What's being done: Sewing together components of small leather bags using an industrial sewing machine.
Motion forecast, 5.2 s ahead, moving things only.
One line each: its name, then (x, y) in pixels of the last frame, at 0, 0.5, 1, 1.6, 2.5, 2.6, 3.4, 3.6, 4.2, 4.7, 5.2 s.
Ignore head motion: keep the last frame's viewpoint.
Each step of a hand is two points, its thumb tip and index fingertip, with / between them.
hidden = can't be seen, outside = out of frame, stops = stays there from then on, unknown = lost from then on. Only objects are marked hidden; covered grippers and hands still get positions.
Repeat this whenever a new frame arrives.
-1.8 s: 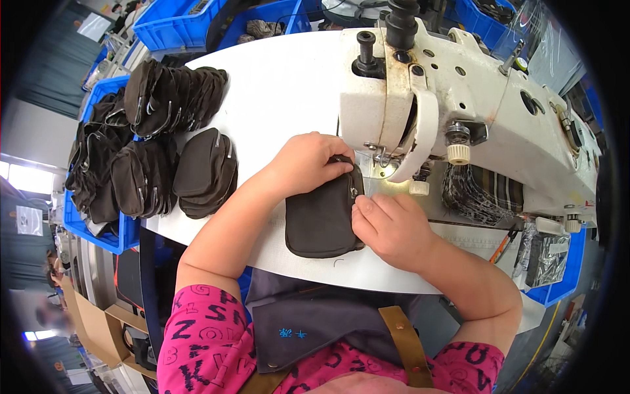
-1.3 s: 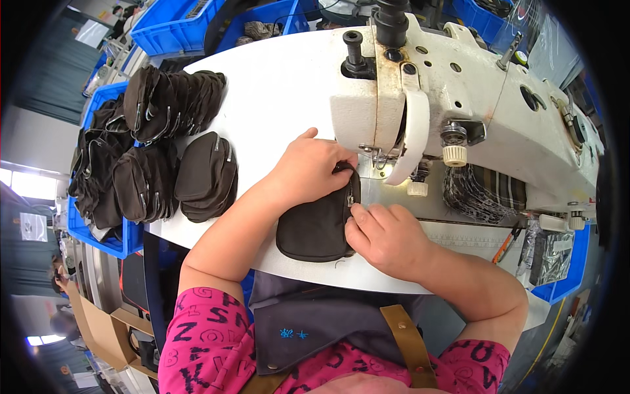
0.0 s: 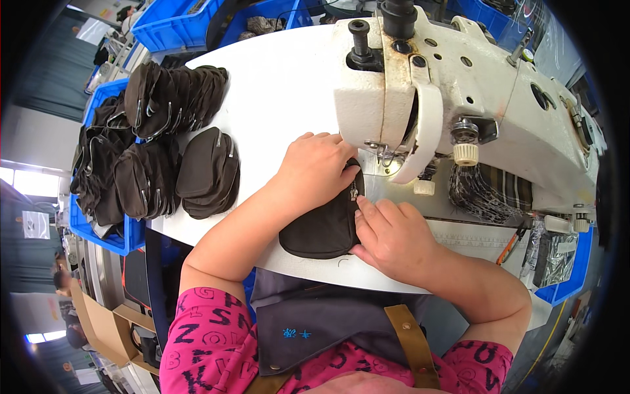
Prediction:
dark brown zippered pouch: (324, 212) (339, 175) (341, 176) (340, 164) (340, 151) (339, 151) (340, 141) (344, 139) (340, 137) (342, 138) (337, 139)
left hand: (348, 170)/(342, 163) (375, 135)/(389, 114) (354, 160)/(357, 137) (361, 199)/(366, 186) (362, 184)/(370, 170) (362, 184)/(370, 170) (364, 164)/(368, 151) (368, 163)/(372, 149) (369, 166)/(368, 153) (366, 165)/(371, 149) (363, 168)/(370, 150)
right hand: (364, 252)/(361, 218) (376, 217)/(380, 183) (375, 211)/(386, 181) (378, 218)/(389, 202) (375, 219)/(377, 191) (375, 220)/(377, 192) (384, 188)/(386, 171) (386, 169)/(390, 166) (388, 165)/(390, 160) (384, 166)/(389, 165) (382, 165)/(386, 157)

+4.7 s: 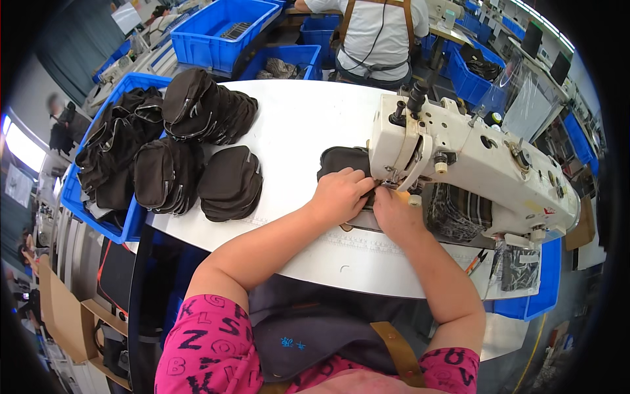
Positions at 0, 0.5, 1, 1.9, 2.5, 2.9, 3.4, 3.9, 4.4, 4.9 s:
left hand: (364, 198)/(369, 185) (363, 197)/(369, 185) (361, 196)/(366, 191) (362, 208)/(371, 202) (364, 201)/(371, 196) (361, 199)/(367, 195) (362, 199)/(366, 194) (357, 205)/(368, 190) (353, 209)/(362, 199) (354, 212)/(367, 200)
right hand: (377, 200)/(381, 199) (376, 199)/(379, 192) (379, 212)/(380, 208) (377, 236)/(372, 221) (379, 231)/(371, 214) (378, 230)/(368, 210) (377, 229)/(369, 209) (379, 225)/(375, 207) (376, 230)/(368, 211) (376, 229)/(366, 213)

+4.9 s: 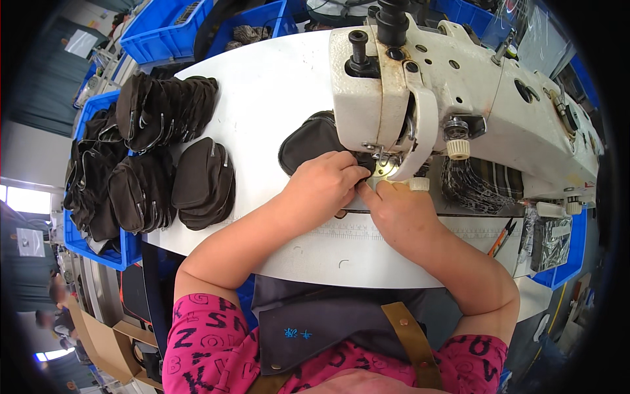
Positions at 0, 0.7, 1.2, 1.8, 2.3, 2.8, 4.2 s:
dark brown zippered pouch: (324, 154) (325, 154) (322, 155) (322, 164) stops
left hand: (349, 189)/(363, 172) (351, 168)/(358, 160) (354, 172)/(364, 167) (354, 179)/(366, 167) (350, 213)/(365, 174) (352, 199)/(368, 174) (352, 202)/(367, 183)
right hand: (380, 205)/(365, 186) (376, 210)/(368, 187) (374, 210)/(368, 189) (380, 210)/(372, 190) (391, 202)/(380, 186) (376, 223)/(369, 204) (380, 228)/(369, 204)

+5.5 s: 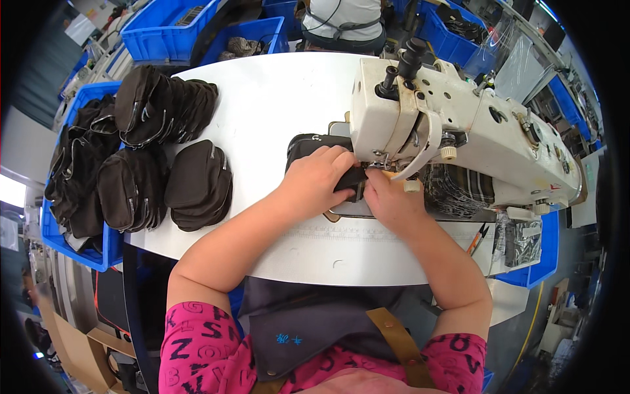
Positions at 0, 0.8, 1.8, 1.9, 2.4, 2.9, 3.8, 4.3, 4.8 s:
left hand: (350, 184)/(352, 167) (353, 182)/(356, 170) (349, 186)/(359, 174) (349, 185)/(358, 174) (347, 188)/(355, 182) (341, 195)/(353, 188) (343, 189)/(355, 177) (349, 182)/(354, 177) (349, 183)/(352, 178)
right hand: (368, 185)/(370, 173) (369, 185)/(368, 179) (372, 189)/(367, 185) (371, 191)/(367, 186) (353, 216)/(358, 204) (365, 223)/(356, 205) (355, 221)/(358, 194) (354, 218)/(355, 194) (352, 215)/(352, 191)

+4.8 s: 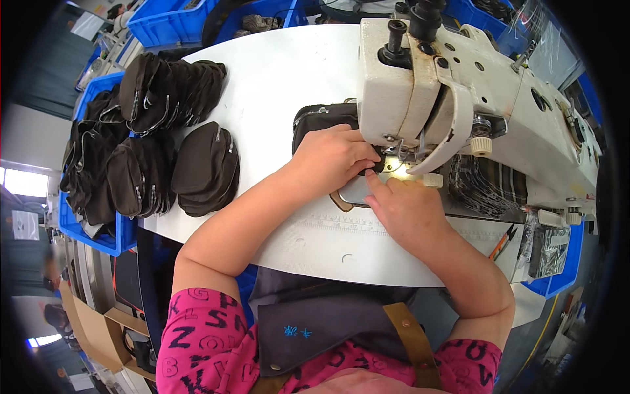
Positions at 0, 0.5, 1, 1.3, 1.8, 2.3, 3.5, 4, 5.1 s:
dark brown zippered pouch: (337, 139) (333, 135) (333, 136) (334, 135) (334, 135) (334, 136) (331, 146) (335, 171) (331, 171)
left hand: (366, 167)/(370, 161) (363, 161)/(368, 152) (356, 171)/(359, 160) (361, 167)/(362, 158) (361, 169)/(363, 163) (362, 170)/(364, 166) (365, 158)/(369, 155) (370, 167)/(370, 159) (353, 175)/(367, 156)
right hand: (369, 202)/(371, 176) (372, 194)/(376, 171) (377, 188)/(380, 178) (380, 190)/(381, 181) (386, 198)/(378, 181) (392, 194)/(380, 167) (393, 188)/(384, 169) (395, 191)/(384, 167) (393, 195)/(381, 167)

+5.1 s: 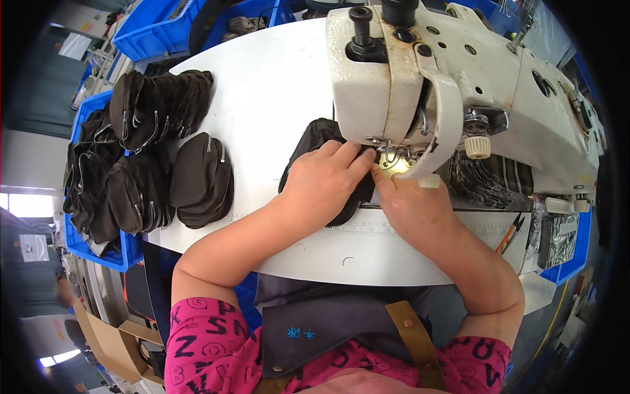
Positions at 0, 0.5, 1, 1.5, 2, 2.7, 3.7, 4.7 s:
dark brown zippered pouch: (328, 172) (327, 172) (335, 178) (337, 172) (336, 171) (342, 179) (342, 170) (341, 166)
left hand: (350, 175)/(364, 154) (347, 174)/(368, 154) (359, 171)/(370, 150) (348, 205)/(365, 163) (349, 189)/(371, 172) (351, 196)/(372, 171) (356, 196)/(369, 182) (356, 191)/(370, 178)
right hand: (393, 192)/(379, 164) (396, 193)/(379, 166) (397, 187)/(384, 164) (401, 184)/(393, 165) (361, 230)/(355, 205) (376, 230)/(372, 211) (377, 239)/(374, 208) (367, 245)/(368, 206)

